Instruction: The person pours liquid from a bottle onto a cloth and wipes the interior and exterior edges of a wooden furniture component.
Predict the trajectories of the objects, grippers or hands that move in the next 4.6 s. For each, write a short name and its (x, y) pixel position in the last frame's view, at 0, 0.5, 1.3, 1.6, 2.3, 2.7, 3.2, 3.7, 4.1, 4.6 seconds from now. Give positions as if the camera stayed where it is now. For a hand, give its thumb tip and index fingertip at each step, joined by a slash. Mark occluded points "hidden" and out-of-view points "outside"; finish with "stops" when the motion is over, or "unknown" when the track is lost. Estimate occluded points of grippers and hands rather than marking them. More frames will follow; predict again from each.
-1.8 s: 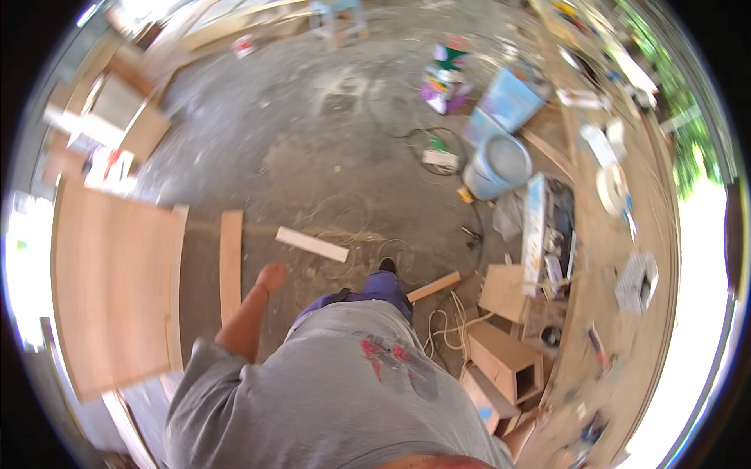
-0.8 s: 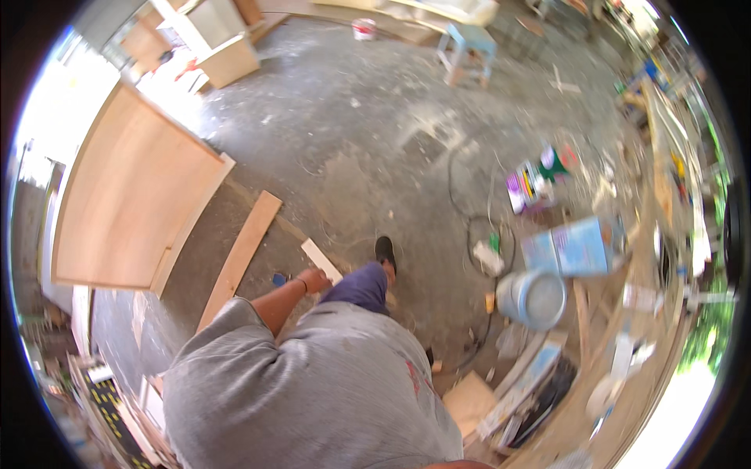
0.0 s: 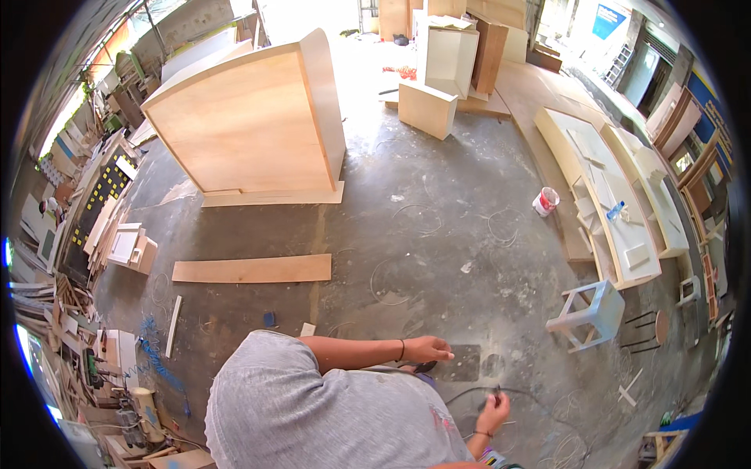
clear plastic bottle with blue cap: (616, 211) (616, 211) (616, 211) (616, 211) (616, 211) (608, 225) (608, 223) (611, 195) (601, 192) (582, 192)
white cloth rag: (629, 217) (629, 217) (629, 217) (629, 217) (629, 217) (629, 217) (629, 217) (629, 217) (629, 217) (616, 233)
left hand: (453, 356)/(449, 353) (543, 283)/(543, 283) (583, 195)/(581, 196) (578, 182)/(578, 183) (593, 177)/(593, 181) (607, 182)/(605, 188) (610, 194)/(606, 194) (612, 196)/(610, 189) (607, 191)/(601, 184) (591, 191)/(581, 185)
right hand: (489, 397)/(496, 394) (537, 291)/(538, 288) (624, 257)/(622, 257) (630, 217)/(628, 217) (621, 211)/(623, 211) (611, 229)/(613, 225) (609, 223)/(608, 219) (615, 191)/(615, 188) (602, 228)/(601, 231) (594, 250)/(593, 256)

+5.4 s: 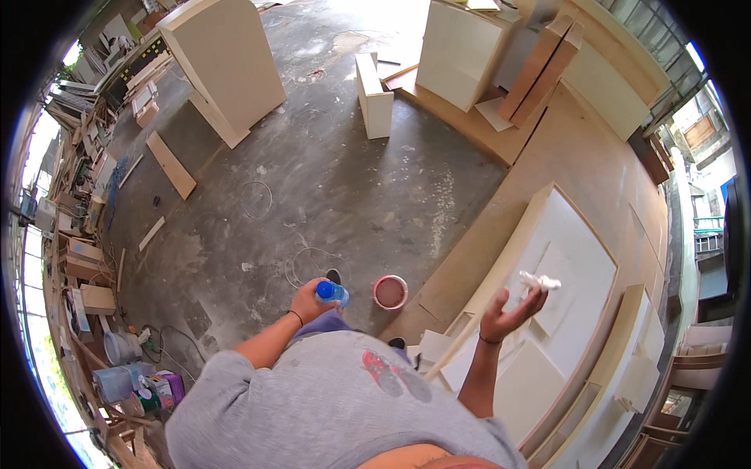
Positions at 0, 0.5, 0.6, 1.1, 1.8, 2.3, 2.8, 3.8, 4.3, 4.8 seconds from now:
clear plastic bottle with blue cap: (331, 294) (247, 239) (249, 230) (261, 141) (275, 51) (286, 18) (283, 12) (258, 9) stops
white cloth rag: (537, 283) (457, 140) (457, 172) (326, 79) (308, 31) (314, 2) outside outside stops
left hand: (337, 303)/(328, 283) (254, 238)/(244, 234) (252, 227)/(243, 226) (263, 139)/(253, 139) (281, 46)/(273, 49) (289, 12)/(282, 17) (287, 4)/(280, 11) (260, 5)/(257, 11) stops
right hand: (507, 291)/(541, 287) (506, 99)/(564, 104) (559, 99)/(589, 121) (347, 90)/(343, 92) (316, 52)/(317, 60) (325, 15)/(324, 17) outside/(288, 1) (251, 12)/(251, 15) (244, 11)/(244, 14) (242, 12)/(243, 14)

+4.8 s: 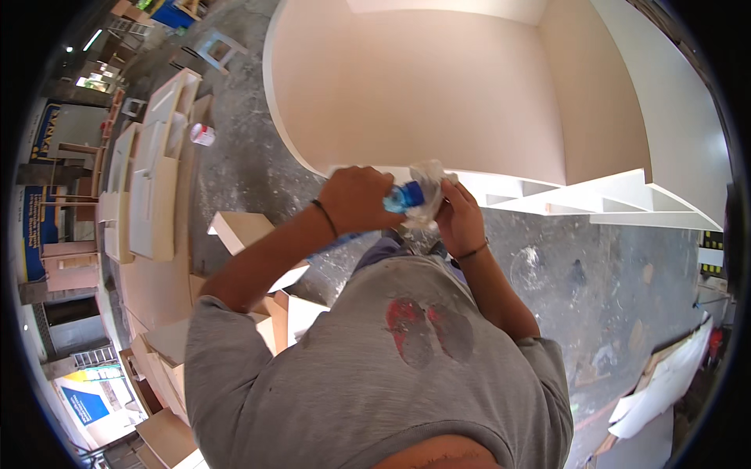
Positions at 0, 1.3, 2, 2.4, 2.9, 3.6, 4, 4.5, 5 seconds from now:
clear plastic bottle with blue cap: (387, 204) (336, 288) (337, 264) (333, 241) (335, 235) (339, 245) (340, 242) stops
white cloth rag: (426, 193) (296, 139) (339, 69) (352, 54) stops
left hand: (404, 220)/(381, 197) (341, 276)/(324, 280) (337, 255)/(321, 260) (334, 228)/(318, 239) (337, 223)/(323, 234) (340, 234)/(325, 246) (342, 230)/(328, 242) (343, 234)/(328, 244) (347, 232)/(333, 246)
right hand: (447, 180)/(432, 174) (277, 143)/(264, 98) outside outside outside outside outside outside outside

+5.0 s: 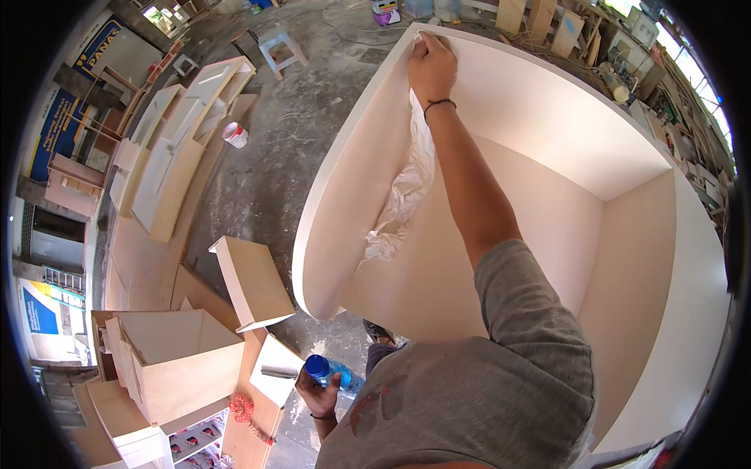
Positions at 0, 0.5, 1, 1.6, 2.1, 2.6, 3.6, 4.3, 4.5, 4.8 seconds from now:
right hand: (422, 45)/(421, 37) (424, 51)/(422, 36) (424, 66)/(420, 50) (423, 57)/(418, 42) (420, 57)/(416, 42) (425, 66)/(420, 53) (425, 73)/(420, 59) (423, 66)/(419, 54) (423, 70)/(418, 59) (423, 59)/(418, 48)

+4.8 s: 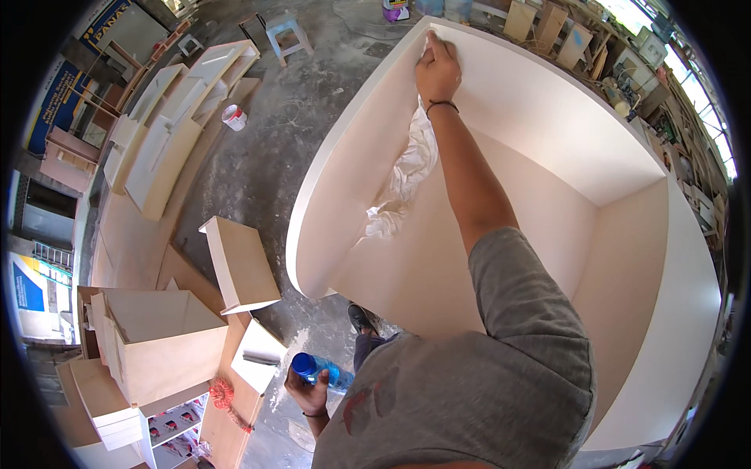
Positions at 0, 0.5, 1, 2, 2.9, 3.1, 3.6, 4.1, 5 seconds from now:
clear plastic bottle with blue cap: (323, 372) (323, 367) (305, 335) (317, 333) (330, 356) (329, 354) (326, 359) (327, 364) (330, 368)
white cloth rag: (410, 168) (420, 155) (365, 250) (373, 287) (426, 163) (426, 155) (429, 156) (428, 153) (428, 146)
left hand: (328, 369)/(311, 364) (329, 367)/(311, 360) (326, 345)/(299, 326) (337, 345)/(308, 330) (339, 349)/(318, 348) (338, 347)/(316, 352) (334, 351)/(314, 357) (335, 358)/(315, 362) (339, 363)/(319, 366)
right hand: (431, 49)/(427, 38) (442, 56)/(438, 53) (355, 246)/(345, 234) (356, 309)/(347, 299) (427, 46)/(426, 37) (429, 40)/(430, 33) (432, 36)/(432, 32) (432, 36)/(433, 35) (436, 41)/(438, 39)

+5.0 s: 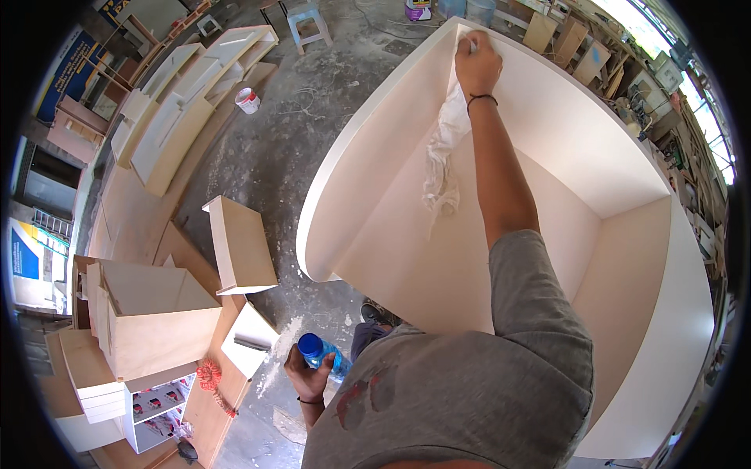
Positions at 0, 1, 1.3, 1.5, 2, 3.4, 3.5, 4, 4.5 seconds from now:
clear plastic bottle with blue cap: (324, 356) (324, 356) (323, 357) (321, 355) (294, 320) (282, 256) (285, 256) (284, 255) (289, 251)
white cloth rag: (445, 143) (444, 146) (449, 146) (450, 145) (452, 160) (443, 162) (445, 163) (439, 163) (445, 156)
left hand: (334, 352)/(313, 354) (334, 352)/(312, 352) (332, 354)/(313, 353) (329, 352)/(311, 352) (299, 315)/(284, 311) (289, 252)/(277, 242) (292, 253)/(280, 242) (292, 252)/(280, 242) (300, 248)/(288, 234)

